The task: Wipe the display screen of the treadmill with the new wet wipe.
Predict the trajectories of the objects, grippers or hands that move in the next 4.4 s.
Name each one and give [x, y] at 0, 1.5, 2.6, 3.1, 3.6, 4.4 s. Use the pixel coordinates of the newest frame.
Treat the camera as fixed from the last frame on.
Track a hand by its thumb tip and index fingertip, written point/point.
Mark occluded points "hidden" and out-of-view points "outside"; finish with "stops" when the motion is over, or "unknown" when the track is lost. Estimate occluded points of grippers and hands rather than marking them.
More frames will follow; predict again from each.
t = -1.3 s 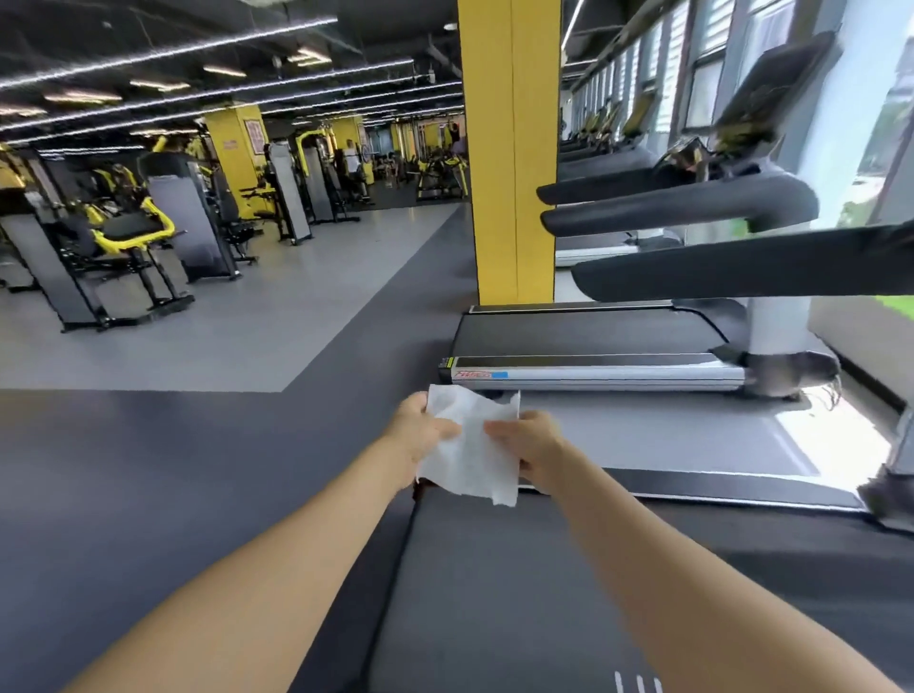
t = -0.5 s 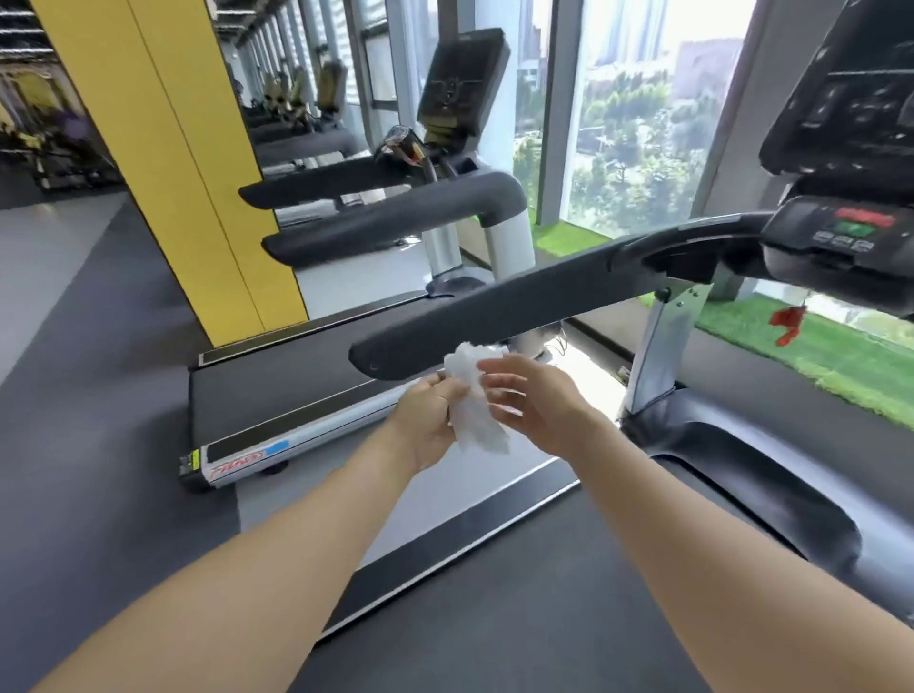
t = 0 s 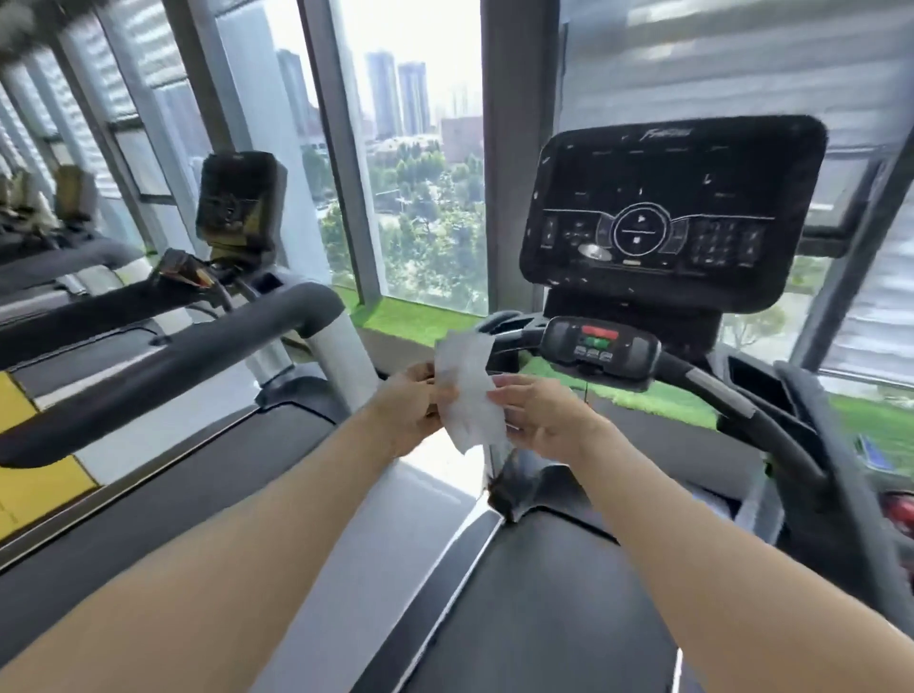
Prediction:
white wet wipe: [467, 390] [557, 174] [550, 171] [549, 175] [547, 161] [570, 149]
left hand: [457, 393]/[461, 371] [560, 175]/[562, 171] [539, 188]/[552, 169] [537, 190]/[546, 172] [540, 173]/[544, 162] [563, 158]/[573, 146]
right hand: [487, 397]/[481, 382] [570, 175]/[569, 172] [602, 155]/[598, 138] [603, 153]/[599, 141] [602, 150]/[599, 139] [608, 151]/[605, 136]

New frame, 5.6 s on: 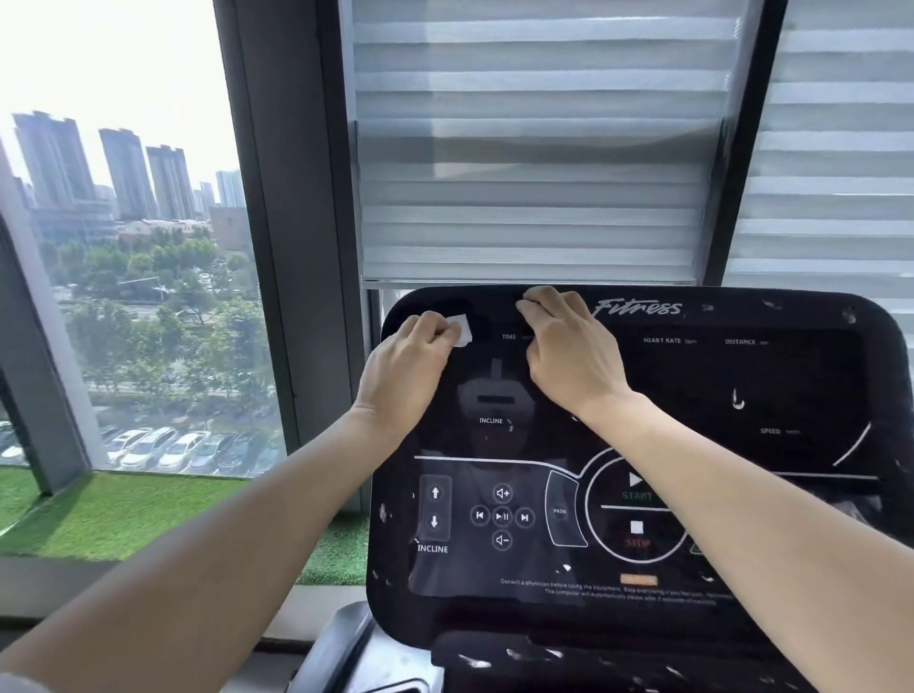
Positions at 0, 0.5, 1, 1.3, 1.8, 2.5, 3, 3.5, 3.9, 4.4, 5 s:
white wet wipe: [456, 330] [489, 336] [559, 317] [576, 311] [585, 339] [537, 337] [520, 333] [520, 329] [572, 303] [564, 325] [419, 415]
left hand: [427, 370]/[443, 340] [460, 375]/[478, 337] [539, 325]/[554, 301] [557, 322]/[571, 308] [557, 362]/[578, 341] [521, 330]/[526, 328] [416, 370]/[422, 338] [412, 402]/[420, 364] [408, 412]/[416, 370] [384, 435]/[380, 381] [380, 442]/[371, 382]
right hand: [541, 335]/[523, 300] [542, 335]/[524, 295] [620, 341]/[605, 298] [646, 356]/[634, 311] [655, 372]/[643, 328] [563, 368]/[553, 351] [551, 349]/[543, 336] [548, 342]/[537, 336] [590, 309]/[573, 302] [583, 352]/[570, 325] [397, 441]/[423, 414]

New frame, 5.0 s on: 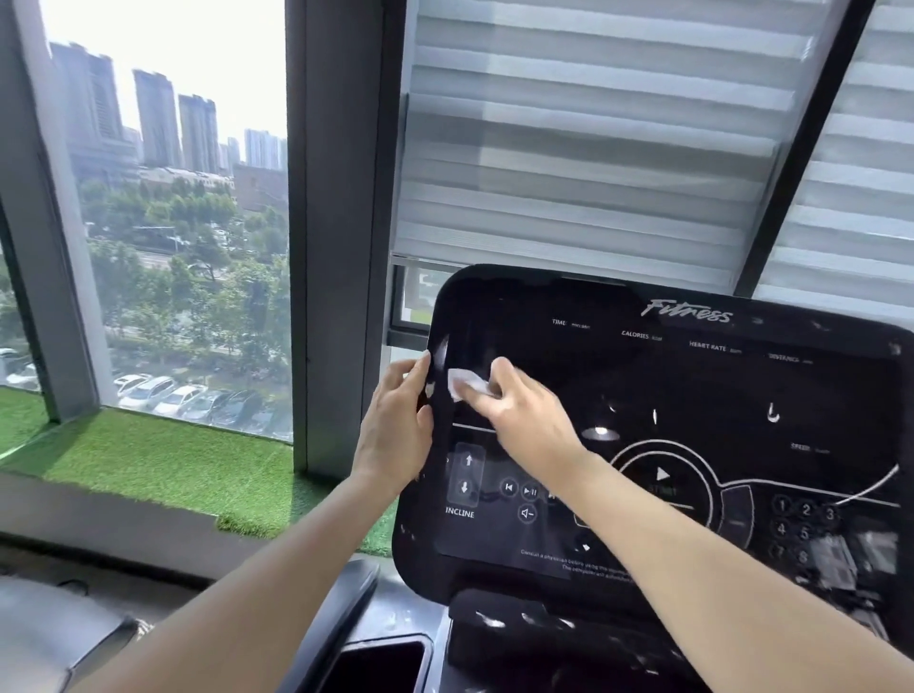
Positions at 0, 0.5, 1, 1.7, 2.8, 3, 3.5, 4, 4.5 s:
white wet wipe: [467, 384] [425, 413] [423, 418] [427, 396] [498, 370] [587, 349] [501, 373] [487, 418] [485, 417]
left hand: [420, 406]/[419, 348] [405, 446]/[420, 405] [408, 464]/[415, 423] [410, 463]/[418, 420] [447, 449]/[452, 385] [447, 455]/[449, 394] [446, 455]/[450, 394] [452, 446]/[454, 381] [450, 447]/[453, 383]
right hand: [448, 404]/[467, 385] [408, 427]/[432, 421] [463, 426]/[438, 423] [462, 415]/[436, 398] [512, 403]/[501, 379] [598, 372]/[583, 345] [510, 385]/[516, 389] [486, 434]/[491, 438] [505, 433]/[490, 433]

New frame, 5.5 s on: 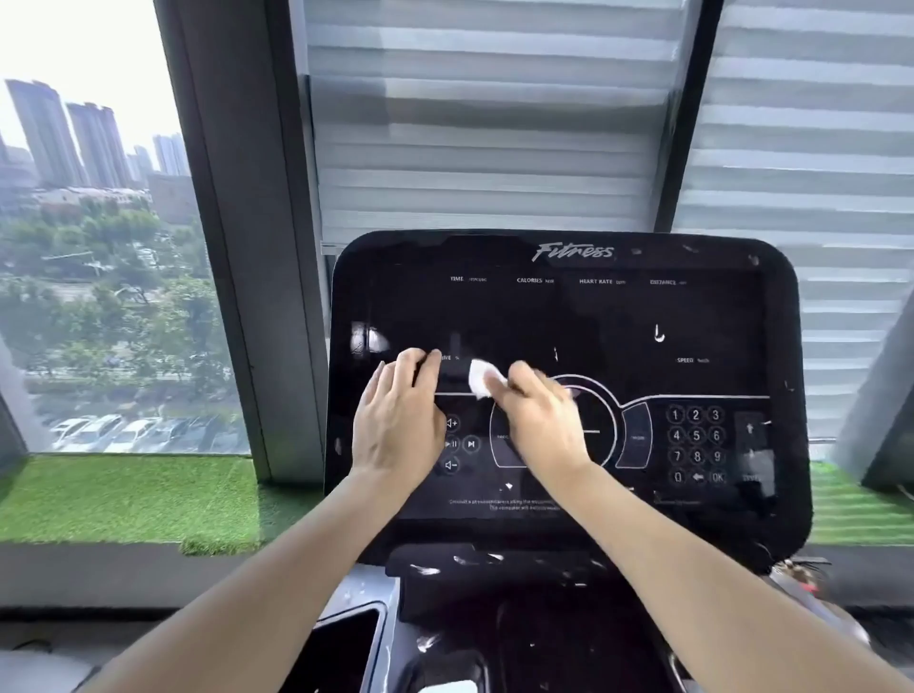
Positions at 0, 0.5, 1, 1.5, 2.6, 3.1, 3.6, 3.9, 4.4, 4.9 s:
white wet wipe: [486, 379] [531, 385] [545, 371] [528, 343] [557, 243] [634, 229] [649, 247] [702, 247] [747, 243] [761, 241]
left hand: [424, 413]/[428, 357] [489, 422]/[489, 366] [488, 418]/[489, 364] [487, 418]/[487, 364] [495, 360]/[498, 313] [540, 354]/[549, 307] [595, 262]/[601, 213] [588, 256]/[595, 220] [585, 262]/[591, 230] [593, 265]/[590, 234]
right hand: [512, 381]/[505, 379] [551, 386]/[548, 385] [570, 380]/[567, 380] [540, 345]/[523, 339] [547, 239]/[547, 258] [638, 235]/[619, 231] [643, 245]/[638, 262] [708, 272]/[693, 247] [755, 273]/[748, 245] [763, 244]/[734, 244]

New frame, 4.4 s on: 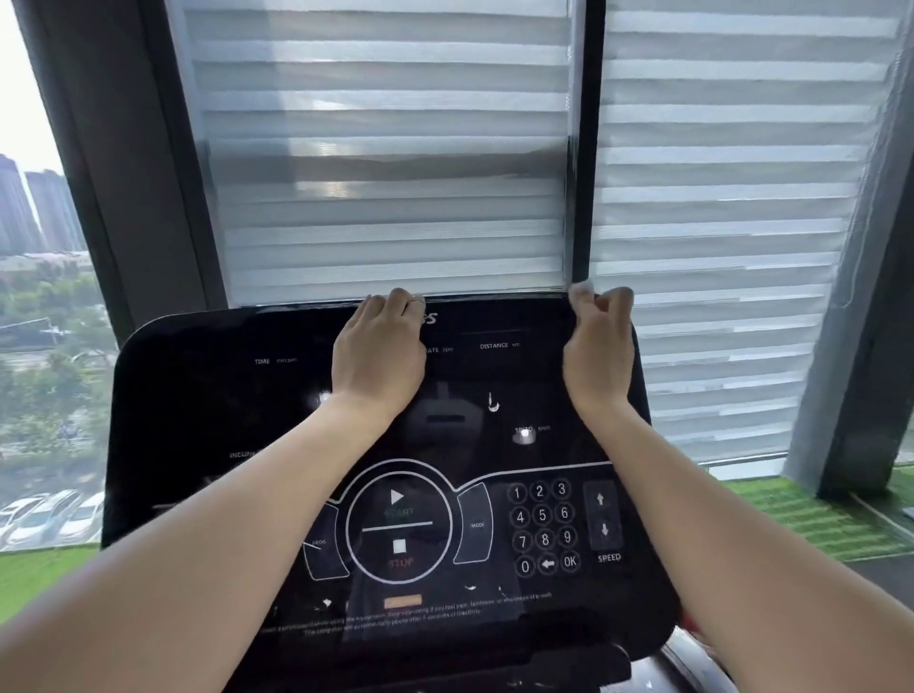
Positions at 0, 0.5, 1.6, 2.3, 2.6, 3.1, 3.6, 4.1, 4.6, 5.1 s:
white wet wipe: [581, 294] [587, 293] [630, 380] [606, 336] [535, 341] [528, 350] [506, 368] [488, 410] [473, 447] [483, 412]
left hand: [405, 330]/[413, 294] [414, 333]/[414, 298] [468, 394]/[468, 339] [452, 457]/[440, 394] [431, 462]/[421, 399] [420, 494]/[417, 430] [414, 536]/[414, 469] [418, 546]/[419, 477] stops
right hand: [591, 326]/[585, 296] [588, 298]/[564, 297] [610, 382]/[622, 396] [620, 347]/[599, 333] [548, 343]/[535, 346] [554, 374]/[532, 339] [531, 380]/[508, 371] [522, 426]/[502, 415] [513, 458]/[488, 449] [520, 423]/[496, 416]

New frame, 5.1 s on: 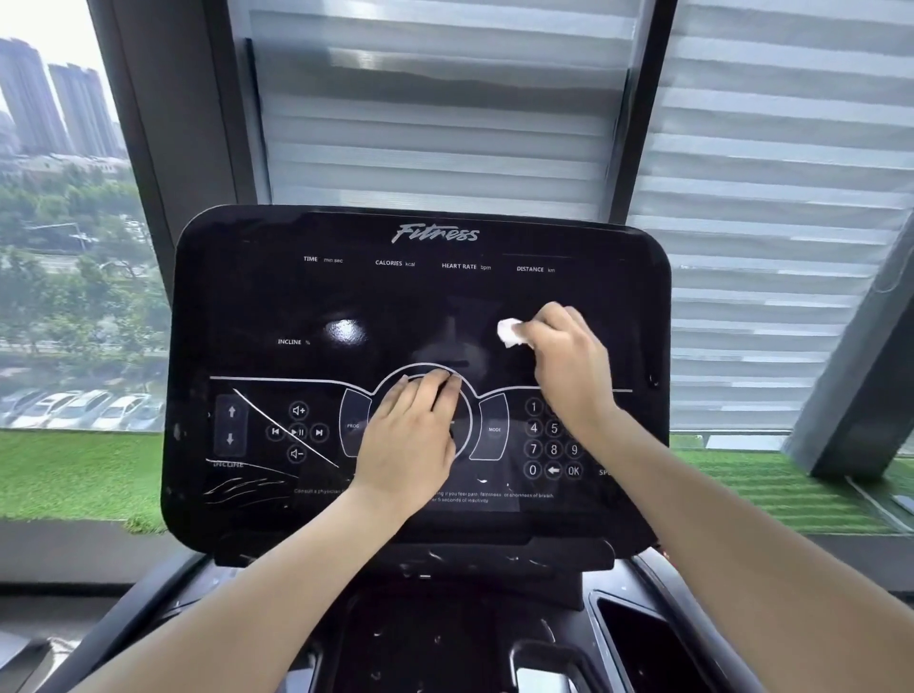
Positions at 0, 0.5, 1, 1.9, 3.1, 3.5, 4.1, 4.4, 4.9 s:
white wet wipe: [511, 332] [582, 299] [606, 314] [448, 321] [508, 273] [378, 407] [472, 397] [514, 387] [608, 286]
left hand: [440, 446]/[448, 385] [452, 442]/[461, 387] [450, 437]/[462, 380] [370, 433]/[381, 378] [338, 442]/[345, 388] [369, 409]/[358, 374] [453, 400]/[474, 396] [488, 388]/[489, 382] [457, 358]/[462, 351]
right hand: [545, 345]/[523, 337] [603, 321]/[586, 293] [613, 340]/[604, 314] [479, 330]/[452, 309] [530, 297]/[513, 262] [400, 404]/[382, 391] [491, 391]/[491, 399] [538, 368]/[518, 375] [629, 316]/[621, 270]

